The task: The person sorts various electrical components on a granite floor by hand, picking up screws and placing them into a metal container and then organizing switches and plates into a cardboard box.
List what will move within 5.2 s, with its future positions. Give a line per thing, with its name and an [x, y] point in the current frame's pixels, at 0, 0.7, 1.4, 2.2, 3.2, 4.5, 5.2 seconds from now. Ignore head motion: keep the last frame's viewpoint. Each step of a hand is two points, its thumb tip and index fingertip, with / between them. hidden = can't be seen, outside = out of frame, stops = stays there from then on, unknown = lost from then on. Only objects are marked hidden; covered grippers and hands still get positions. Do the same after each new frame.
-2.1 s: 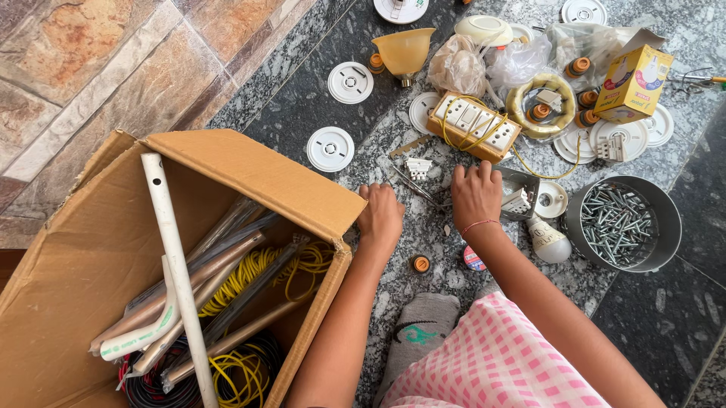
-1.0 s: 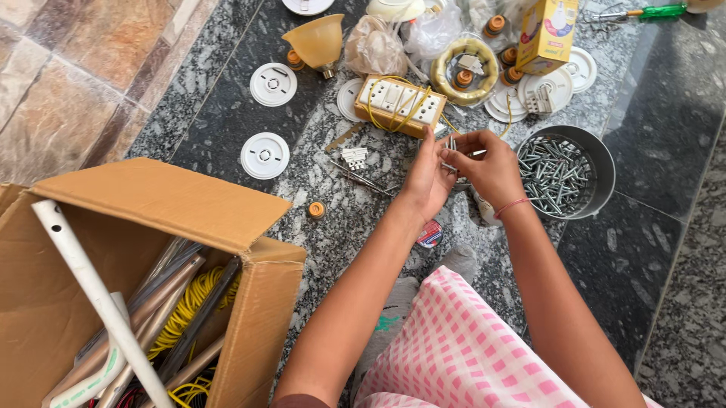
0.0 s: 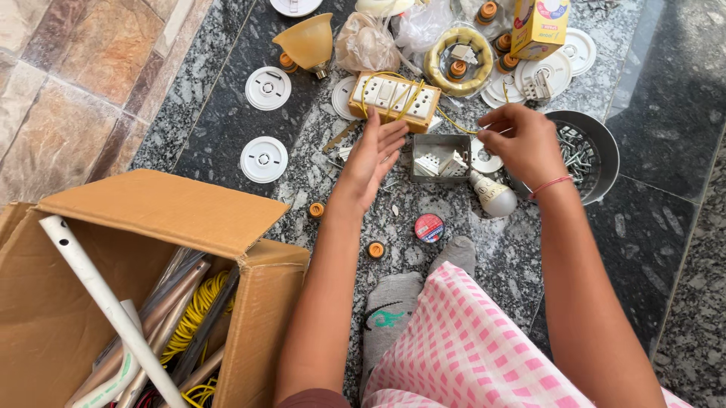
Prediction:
long silver screw: [346, 172] [346, 172] [346, 172] hidden [341, 174] [354, 159] [360, 151]
small bunch of silver screws: hidden hidden [359, 179] [331, 184] [300, 181] hidden [307, 179]
left hand: [367, 112]/[399, 122] [368, 206]/[356, 199] [351, 172]/[366, 170] [308, 171]/[332, 167] [279, 174]/[296, 162] [291, 192]/[270, 189] [298, 168]/[306, 164]
right hand: [484, 135]/[485, 125] [384, 200]/[388, 195] [369, 186]/[373, 182] [379, 188]/[379, 175] [356, 180]/[358, 172] [375, 177]/[370, 183] [379, 173]/[375, 180]

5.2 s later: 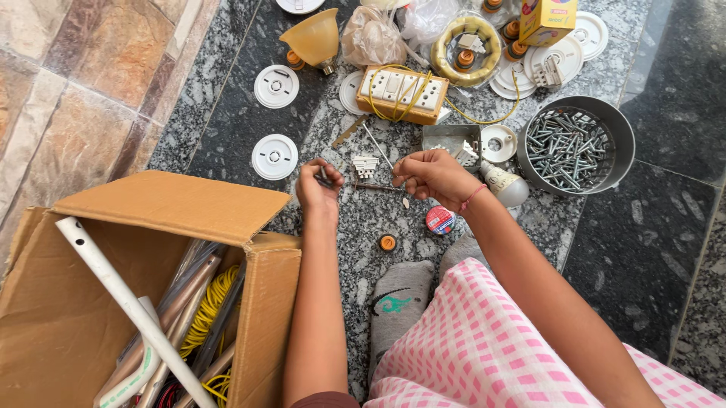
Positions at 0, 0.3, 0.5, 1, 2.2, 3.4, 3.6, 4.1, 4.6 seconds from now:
long rusty nail: [378, 187] [378, 187] [378, 187] [378, 187] [377, 187] [566, 129] [540, 137] hidden hidden
long silver screw: [378, 146] [373, 150] [395, 151] hidden hidden hidden hidden hidden hidden
small bunch of silver screws: [324, 177] [380, 167] [400, 160] hidden hidden hidden hidden hidden hidden
left hand: [315, 166]/[323, 162] [341, 147]/[381, 136] [368, 139]/[399, 124] [560, 92]/[555, 88] [360, 196]/[349, 178] [472, 189]/[471, 160] [487, 189]/[487, 161] [378, 143]/[373, 129] [429, 141]/[426, 138]
right hand: [400, 167]/[396, 175] [400, 173]/[400, 179] [422, 153]/[425, 157] [576, 106]/[554, 98] [396, 194]/[400, 180] [562, 155]/[567, 156] [546, 163]/[550, 161] [470, 150]/[474, 145] [469, 133]/[470, 134]

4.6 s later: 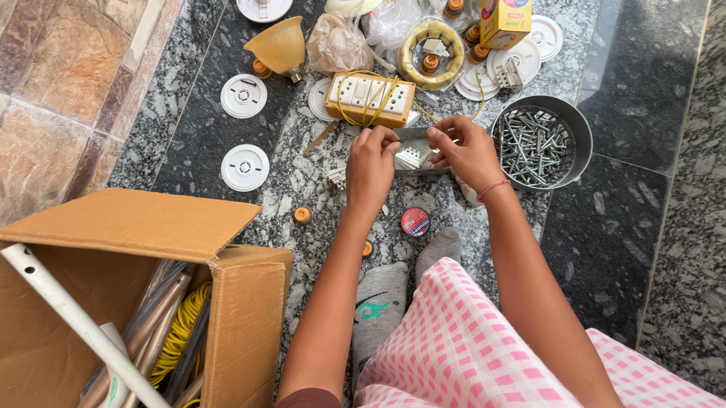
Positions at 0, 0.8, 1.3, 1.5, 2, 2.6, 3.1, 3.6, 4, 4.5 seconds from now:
white modular switch: [432, 156] [432, 156] [437, 141] [451, 125] [461, 130] [423, 144] [414, 158] [403, 163] [400, 146] [423, 145]
white modular switch: [408, 158] [408, 158] [408, 158] [405, 158] [395, 161] [382, 164] [386, 170] [375, 169] [389, 149] [402, 155]
left hand: [395, 143]/[391, 141] [365, 170]/[362, 156] [395, 170]/[393, 157] [416, 144]/[418, 143] [416, 156]/[418, 151] [380, 158]/[370, 157] [384, 165]/[378, 161] [375, 165]/[367, 161] [399, 157]/[376, 130] [403, 168]/[391, 141]
right hand: [433, 135]/[435, 135] [454, 148]/[459, 133] [437, 149]/[453, 137] [456, 129]/[473, 122] [470, 122]/[478, 119] [419, 149]/[433, 136] [410, 166]/[407, 151] [405, 159]/[412, 153] [399, 152]/[401, 139] [426, 148]/[438, 142]

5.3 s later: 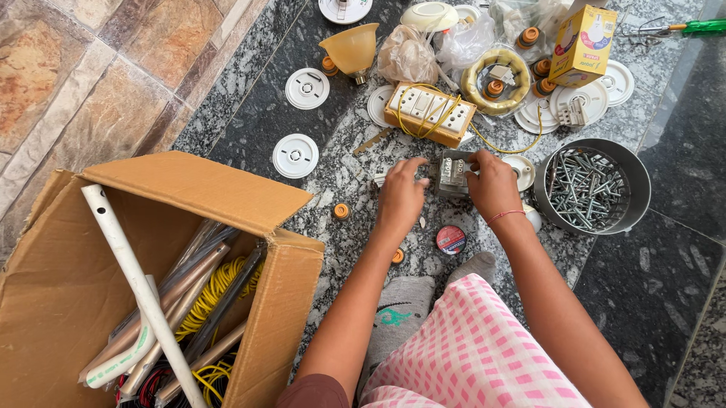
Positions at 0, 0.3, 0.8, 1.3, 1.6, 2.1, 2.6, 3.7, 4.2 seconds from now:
white modular switch: [380, 180] [396, 185] [446, 154] [482, 153] [487, 165] [477, 173] [477, 173] hidden hidden
left hand: [424, 183]/[421, 162] [398, 197]/[391, 174] [458, 157]/[441, 154] [468, 152]/[467, 154] [453, 180]/[444, 157] [453, 187]/[452, 154] [452, 188]/[462, 170] [476, 178]/[473, 163] [484, 184]/[476, 170]
right hand: [469, 172]/[472, 160] [472, 164]/[475, 151] [462, 185]/[461, 152] [491, 162]/[497, 147] [492, 171]/[501, 161] [479, 180]/[489, 172] [477, 180]/[485, 177] [500, 105]/[491, 75] [509, 116]/[513, 76]

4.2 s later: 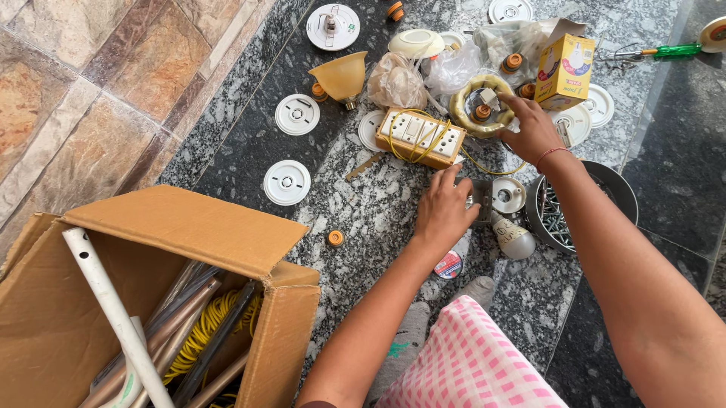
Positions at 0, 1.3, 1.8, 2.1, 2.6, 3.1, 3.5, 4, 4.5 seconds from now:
white modular switch: [490, 99] [471, 176] [480, 195] [474, 196] [480, 193] [474, 200] [468, 206] stops
white modular switch: [564, 131] [564, 131] [564, 131] [564, 131] [564, 131] [551, 140] [562, 129] [463, 199] [443, 214]
left hand: [474, 206]/[466, 192] [456, 197]/[455, 198] [456, 193]/[461, 185] [456, 196]/[461, 180] [454, 194]/[459, 181] [466, 199]/[466, 175] [453, 194]/[451, 172] [431, 206]/[429, 187] [434, 215]/[434, 195]
right hand: [497, 136]/[500, 96] [476, 170]/[487, 153] [474, 199]/[476, 188] [469, 200]/[474, 192] [475, 204]/[481, 183] [547, 156]/[552, 128] [555, 145]/[566, 125] [466, 200]/[467, 188] [456, 213]/[453, 203]

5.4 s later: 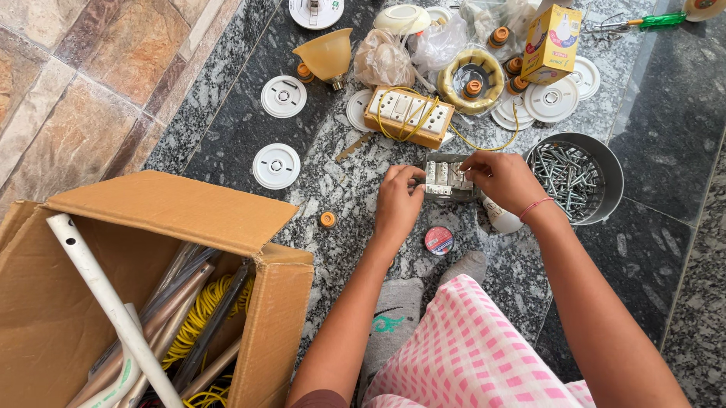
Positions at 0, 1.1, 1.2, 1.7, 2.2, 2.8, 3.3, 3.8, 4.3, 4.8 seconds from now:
grey rectangular metal box: [449, 178] [439, 178] [429, 176] [403, 178] [397, 174] stops
white modular switch: [438, 189] [396, 186] [396, 186] [396, 186] [396, 186] [396, 186] [396, 186] [396, 186] [396, 186] hidden
white modular switch: [447, 138] [447, 138] [447, 138] [447, 138] [447, 138] [439, 159] [419, 168] [403, 175] [402, 176] [392, 173]
left hand: [423, 187]/[423, 175] [426, 203]/[404, 179] [417, 204]/[394, 177] [397, 199]/[376, 154] [386, 188]/[375, 156] [388, 187]/[384, 166] [381, 181]/[384, 168] [388, 187]/[390, 171] stops
right hand: [470, 175]/[465, 167] [456, 182]/[467, 168] [448, 185]/[457, 164] [477, 161]/[472, 152] [454, 179]/[443, 153] [440, 173]/[451, 157] [420, 180]/[434, 166] [415, 185]/[409, 172] [413, 186]/[409, 169] [405, 190]/[400, 180]

